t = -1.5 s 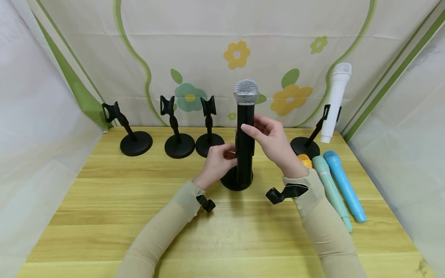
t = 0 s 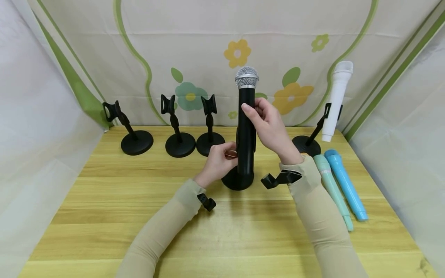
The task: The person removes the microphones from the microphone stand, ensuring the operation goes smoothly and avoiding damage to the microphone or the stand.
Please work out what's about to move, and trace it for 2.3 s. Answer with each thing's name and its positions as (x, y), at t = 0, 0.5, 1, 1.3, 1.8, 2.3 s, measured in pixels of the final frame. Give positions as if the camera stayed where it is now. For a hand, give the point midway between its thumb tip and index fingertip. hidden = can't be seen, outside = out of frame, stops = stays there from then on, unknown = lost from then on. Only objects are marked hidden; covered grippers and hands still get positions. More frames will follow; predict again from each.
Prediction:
black microphone with silver head: (246, 120) (246, 118) (245, 114) (245, 111) (245, 106) (246, 99)
right hand: (245, 106) (245, 103) (243, 97) (243, 95) (243, 90) (244, 82)

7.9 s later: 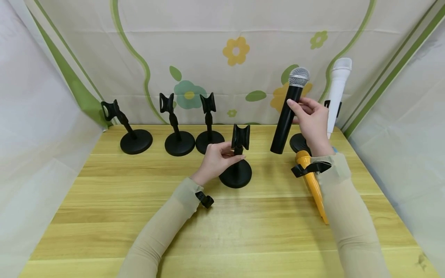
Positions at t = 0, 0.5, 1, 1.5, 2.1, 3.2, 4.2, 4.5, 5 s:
black microphone with silver head: (289, 110) (288, 122) (290, 132) (291, 144) (292, 160) (298, 180) (299, 185) stops
right hand: (294, 98) (292, 109) (294, 121) (294, 132) (296, 145) (297, 165) (297, 168) (299, 163) (289, 147)

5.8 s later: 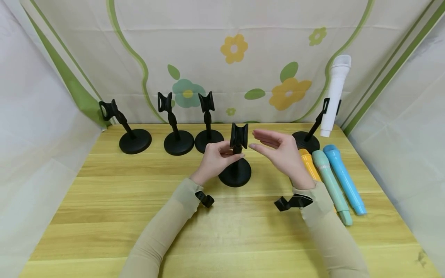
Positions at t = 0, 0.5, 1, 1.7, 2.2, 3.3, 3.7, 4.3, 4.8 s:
right hand: (254, 137) (244, 136) stops

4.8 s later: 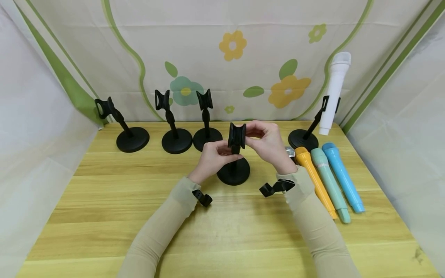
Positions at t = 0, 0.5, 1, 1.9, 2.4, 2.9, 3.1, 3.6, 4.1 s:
left hand: (240, 152) (240, 153) (240, 153) (237, 157) (238, 158) (238, 158) (238, 158) stops
right hand: (239, 133) (239, 135) (239, 136) (239, 138) (238, 139) (239, 140) (239, 140) (238, 139) (235, 148)

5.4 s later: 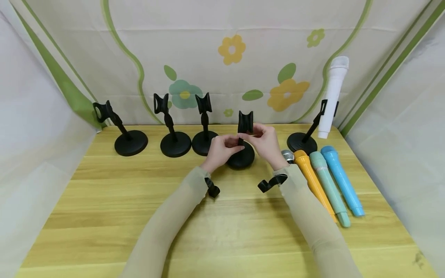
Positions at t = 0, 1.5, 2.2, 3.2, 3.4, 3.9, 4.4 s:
black desktop microphone stand: (243, 141) (241, 126) stops
left hand: (243, 144) (242, 129) (240, 131) (240, 131) (240, 132) (237, 139) (233, 152)
right hand: (242, 131) (241, 116) (265, 125) (346, 118) (353, 117) (332, 120) (321, 120)

